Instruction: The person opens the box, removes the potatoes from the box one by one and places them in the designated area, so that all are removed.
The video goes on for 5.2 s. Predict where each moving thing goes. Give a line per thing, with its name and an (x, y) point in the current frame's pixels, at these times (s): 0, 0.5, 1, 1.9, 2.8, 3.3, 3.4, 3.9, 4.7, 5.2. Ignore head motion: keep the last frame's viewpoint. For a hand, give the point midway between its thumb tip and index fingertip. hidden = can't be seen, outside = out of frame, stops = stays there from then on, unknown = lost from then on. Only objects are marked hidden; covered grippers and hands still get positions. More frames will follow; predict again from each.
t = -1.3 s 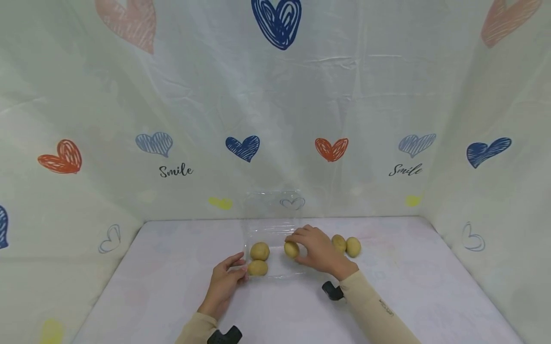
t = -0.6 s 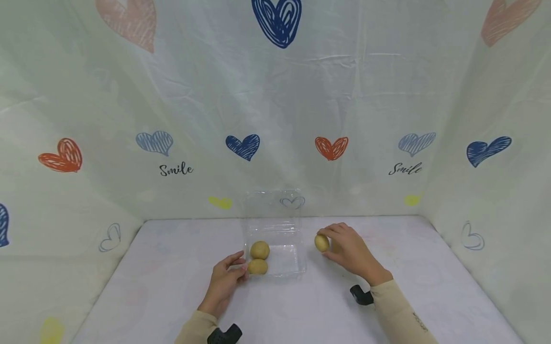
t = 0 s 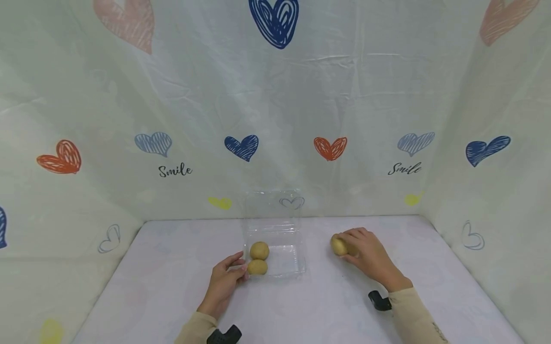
small yellow potato: (339, 247) (354, 250) (365, 247) stops
right hand: (338, 250) (352, 253) (364, 250) (368, 253) (365, 252) (342, 258) (337, 259) (314, 259) (288, 259) (276, 258)

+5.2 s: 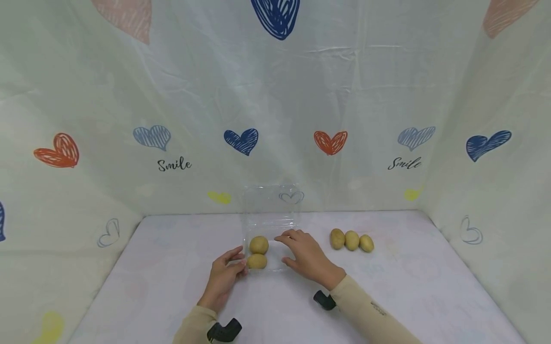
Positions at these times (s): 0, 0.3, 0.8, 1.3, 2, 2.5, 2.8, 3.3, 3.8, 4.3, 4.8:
large round yellow potato: (258, 246) (258, 246) (258, 246) (258, 246) (257, 247) (264, 250) (270, 250) (274, 250) (279, 247) (301, 240) (326, 239)
right hand: (276, 253) (271, 253) (266, 255) (260, 255) (253, 255) (260, 252) (264, 252) (268, 251) (273, 251) (296, 245) (323, 244)

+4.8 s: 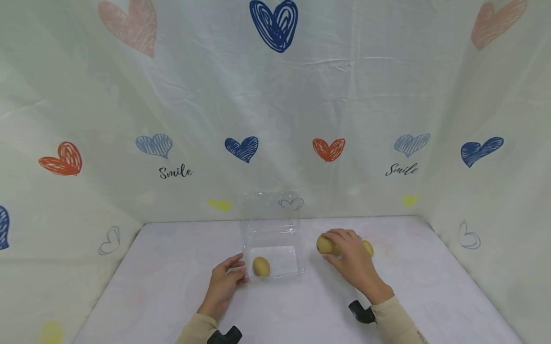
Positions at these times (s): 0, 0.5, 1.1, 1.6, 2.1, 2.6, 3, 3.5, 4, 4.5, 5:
large round yellow potato: (325, 245) (341, 253) (344, 265) (345, 267) (346, 267) (353, 268) stops
right hand: (322, 249) (338, 257) (341, 268) (343, 269) (345, 270) (347, 270) (347, 270) (322, 268) (292, 264) (265, 263) (255, 268)

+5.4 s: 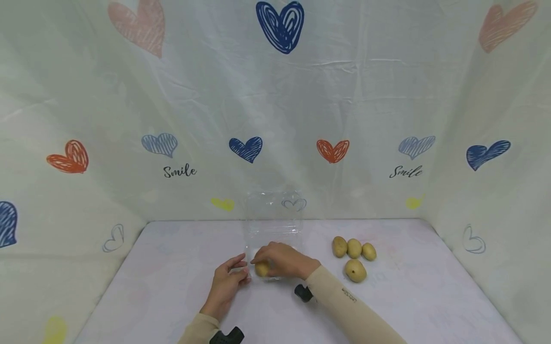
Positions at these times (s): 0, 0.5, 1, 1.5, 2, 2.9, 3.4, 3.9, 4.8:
oval yellow potato: (263, 268) (263, 268) (274, 259) (304, 254) (335, 257) (366, 264) (371, 267) stops
right hand: (255, 273) (257, 272) (268, 262) (298, 257) (331, 260) (363, 267) (368, 269) stops

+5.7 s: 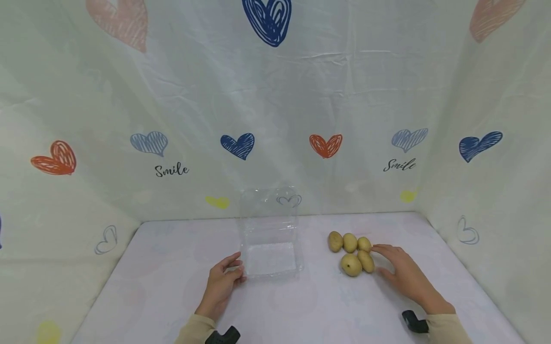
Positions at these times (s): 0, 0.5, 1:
right hand: (375, 262) (386, 257) (393, 258)

